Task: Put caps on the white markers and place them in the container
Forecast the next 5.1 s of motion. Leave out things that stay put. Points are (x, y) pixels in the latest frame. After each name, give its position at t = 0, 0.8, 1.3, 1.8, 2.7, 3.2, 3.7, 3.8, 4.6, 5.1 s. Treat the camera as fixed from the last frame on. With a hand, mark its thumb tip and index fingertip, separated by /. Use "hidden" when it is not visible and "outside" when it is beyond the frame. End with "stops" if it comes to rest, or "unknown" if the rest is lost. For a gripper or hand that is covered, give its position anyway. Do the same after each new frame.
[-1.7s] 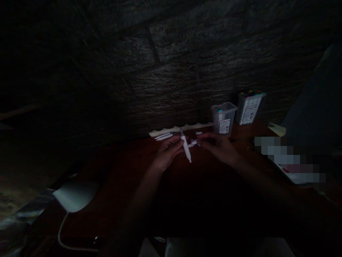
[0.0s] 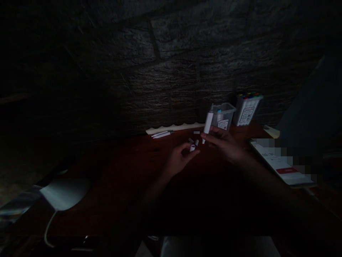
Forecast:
white marker with pink tip: (208, 124) (208, 136) (227, 123) (217, 132) (218, 128) (218, 129) (209, 135) (210, 123) (220, 119) (222, 117)
white and pink marker cap: (192, 148) (190, 146) (187, 145) (188, 145) (187, 144) (187, 145) (179, 138) (181, 139) (205, 155) (205, 155)
left hand: (199, 152)/(197, 150) (196, 150)/(193, 147) (195, 148)/(192, 144) (194, 148)/(191, 146) (192, 146)/(188, 145) (193, 147)/(187, 147) (184, 139)/(181, 133) (185, 141)/(183, 137) (199, 146)/(200, 143) (189, 153)/(195, 141)
right hand: (202, 135)/(202, 134) (198, 141)/(196, 139) (210, 130)/(208, 130) (206, 134)/(203, 133) (209, 131)/(207, 131) (208, 130)/(205, 134) (206, 132)/(204, 120) (206, 132)/(206, 119) (210, 124)/(210, 131) (212, 124)/(211, 131)

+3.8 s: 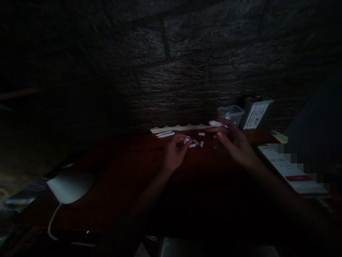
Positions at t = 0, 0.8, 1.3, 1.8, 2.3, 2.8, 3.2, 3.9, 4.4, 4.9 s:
white marker with pink tip: (219, 125) (229, 122) (231, 120) (233, 121) (244, 116) (240, 119) (233, 121) (239, 128) (227, 136) (223, 140)
white and pink marker cap: (187, 140) (210, 158) (210, 158) (231, 172) (257, 153) stops
white marker cap: hidden hidden (198, 152) (211, 157) stops
left hand: (191, 142)/(189, 138) (204, 148)/(206, 145) (194, 155)/(200, 143) (226, 179)/(224, 167) (219, 173)/(217, 173) (192, 151)/(200, 143) (194, 150)/(197, 147) (203, 150)/(202, 144) (202, 150)/(202, 143) (202, 147)/(202, 143)
right hand: (215, 134)/(214, 122) (219, 127)/(218, 134) (220, 126)/(218, 133) (222, 124)/(220, 134) (236, 118)/(231, 123) (231, 121)/(227, 130) (225, 123)/(222, 133) (225, 126)/(219, 133) (212, 140)/(210, 142) (210, 141)/(206, 139)

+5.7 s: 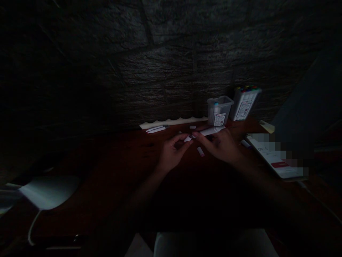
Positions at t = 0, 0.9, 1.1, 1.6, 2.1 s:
white marker with pink tip: (210, 131) (223, 119) (220, 120) (210, 122) (206, 124)
white and pink marker cap: (188, 138) (188, 138) (187, 136) (191, 137) (198, 140)
left hand: (192, 143)/(192, 138) (192, 142)/(191, 137) (191, 140)/(190, 134) (194, 144)/(194, 137) (194, 145)/(199, 140)
right hand: (196, 137)/(193, 137) (208, 121)/(205, 127) (207, 120)/(204, 127) (199, 129)/(200, 136) (206, 119)/(203, 127)

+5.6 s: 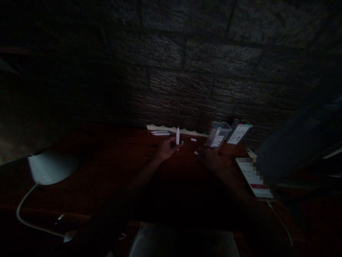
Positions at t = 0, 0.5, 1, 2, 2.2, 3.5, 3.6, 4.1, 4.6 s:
white marker with pink tip: (177, 138) (178, 139) (177, 138) (193, 150) (196, 150) (199, 153) (200, 154) (191, 151) (202, 154)
white and pink marker cap: hidden hidden hidden (214, 134) (219, 133) (213, 143) (210, 143) (203, 148) (203, 144)
left hand: (181, 147)/(180, 145) (182, 146)/(181, 145) (178, 145)/(178, 143) (193, 159)/(193, 159) (195, 161)/(195, 160) (197, 163)/(198, 161) (200, 164)/(199, 163) (189, 160)/(190, 155) (184, 151)/(186, 146)
right hand: (199, 156)/(196, 155) (203, 154)/(200, 152) (193, 149)/(190, 145) (214, 137)/(212, 130) (216, 137)/(215, 130) (208, 144)/(205, 142) (206, 145)/(204, 142) (198, 150)/(195, 148) (199, 146)/(197, 148)

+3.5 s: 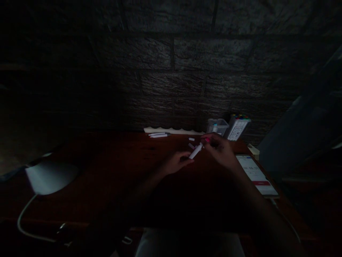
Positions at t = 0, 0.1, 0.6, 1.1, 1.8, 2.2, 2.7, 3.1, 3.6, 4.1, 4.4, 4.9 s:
white marker with pink tip: (196, 151) (197, 152) (187, 150) (197, 152) (205, 152) (204, 151) (192, 140) (182, 150) (197, 150) (205, 154) (205, 155) (205, 150)
white and pink marker cap: (206, 140) (203, 140) (196, 145) (197, 141) (207, 144) (210, 144) (205, 139) hidden hidden hidden hidden hidden
left hand: (194, 161)/(195, 160) (196, 162)/(197, 161) (186, 159)/(187, 154) (181, 150)/(182, 145) (182, 148)/(183, 147) (196, 167)/(198, 162) (179, 142)/(180, 139) (180, 142)/(179, 137) (178, 138)/(180, 137) (189, 158)/(190, 157) (194, 166)/(194, 161) (194, 164)/(196, 161)
right hand: (203, 141)/(200, 139) (200, 142)/(199, 140) (192, 148)/(190, 146) (193, 144)/(192, 146) (210, 133)/(204, 149) (215, 133)/(204, 147) (207, 135)/(203, 139) (186, 161)/(186, 161) (192, 150)/(192, 143) (207, 135)/(208, 150) (207, 136)/(207, 151) (218, 134)/(212, 144)

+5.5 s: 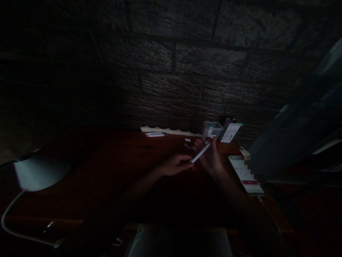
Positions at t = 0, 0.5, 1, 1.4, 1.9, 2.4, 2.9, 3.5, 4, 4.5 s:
white marker with pink tip: (201, 152) (193, 148) (196, 144) (196, 144) (206, 138) (216, 127) hidden hidden hidden hidden
white marker: (156, 136) (156, 136) (156, 136) (156, 136) (156, 136) (156, 136) (152, 137) (163, 140) (177, 147) (175, 153)
white marker: (153, 133) (153, 133) (153, 133) (153, 133) (153, 133) (153, 133) (153, 133) (163, 137) (178, 144) (177, 145)
left hand: (194, 165)/(196, 167) (187, 154)/(187, 151) (188, 153)/(187, 148) (186, 150)/(188, 151) (183, 146)/(187, 149) (176, 142)/(181, 146) (164, 143)/(161, 136) (162, 140)/(164, 136) (174, 148)/(177, 147) (170, 153)/(177, 152)
right hand: (215, 136)/(206, 141) (197, 146)/(197, 141) (206, 141)/(206, 136) (209, 140)/(210, 139) (224, 134)/(223, 135) (221, 117)/(224, 115) (204, 134)/(203, 135) (190, 150)/(188, 145) (197, 150)/(193, 148) (195, 150)/(192, 147)

